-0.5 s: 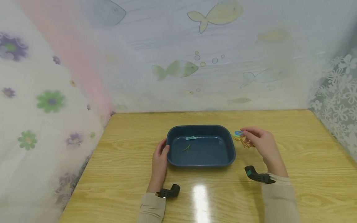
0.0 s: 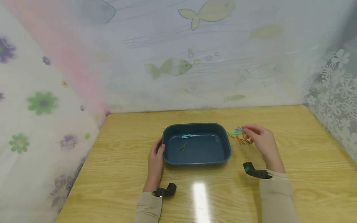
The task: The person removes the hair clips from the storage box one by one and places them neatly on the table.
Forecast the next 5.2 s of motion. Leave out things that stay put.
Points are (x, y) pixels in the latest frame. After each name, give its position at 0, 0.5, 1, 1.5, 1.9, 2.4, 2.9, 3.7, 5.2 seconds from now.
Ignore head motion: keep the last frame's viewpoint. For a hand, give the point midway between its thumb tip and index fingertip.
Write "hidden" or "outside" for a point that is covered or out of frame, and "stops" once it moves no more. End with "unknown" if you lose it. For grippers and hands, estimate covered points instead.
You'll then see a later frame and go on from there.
blue hair clip: (239, 131) (243, 130) (246, 132) (250, 133) (251, 135) (250, 135) stops
right hand: (242, 128) (246, 129) (248, 131) (254, 133) (254, 134) (252, 135) (252, 134) (254, 130) (231, 130)

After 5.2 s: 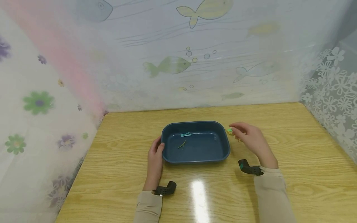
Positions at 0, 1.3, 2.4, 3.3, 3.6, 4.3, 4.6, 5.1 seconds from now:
yellow-green hair clip: (182, 145) (182, 145) (182, 145) (182, 145) (182, 146) (189, 142) (191, 141) (194, 137)
right hand: (229, 127) (207, 132) (188, 137) (183, 143) (184, 144) (190, 141) (193, 140) (197, 137)

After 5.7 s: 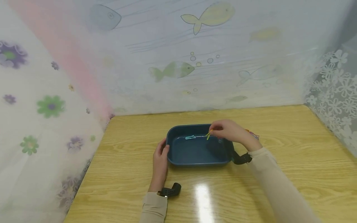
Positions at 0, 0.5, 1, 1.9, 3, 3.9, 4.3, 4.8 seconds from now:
yellow-green hair clip: (209, 135) (217, 135) (226, 135) (237, 134) (239, 137) stops
right hand: (208, 133) (217, 132) (229, 132) (241, 132) (240, 138) (240, 141) (241, 141) (242, 137)

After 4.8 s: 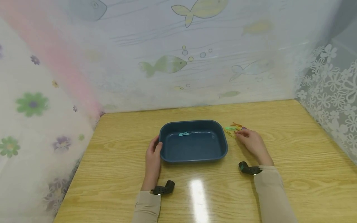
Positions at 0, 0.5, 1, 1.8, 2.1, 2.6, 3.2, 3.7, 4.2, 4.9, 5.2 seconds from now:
right hand: (235, 133) (233, 132) (231, 129) (222, 128) (217, 130) (209, 129) (193, 128) (186, 129) (184, 134) (182, 139) (182, 141)

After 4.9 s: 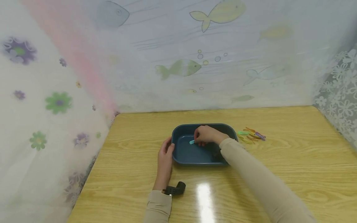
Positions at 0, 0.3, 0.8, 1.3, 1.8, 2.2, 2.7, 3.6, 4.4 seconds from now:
light turquoise hair clip: (193, 142) (193, 142) (197, 141) (200, 133) (206, 131) (211, 131) (221, 128) (252, 130) (258, 135)
right hand: (193, 141) (194, 143) (197, 141) (198, 134) (204, 132) (209, 131) (219, 128) (248, 130) (257, 135)

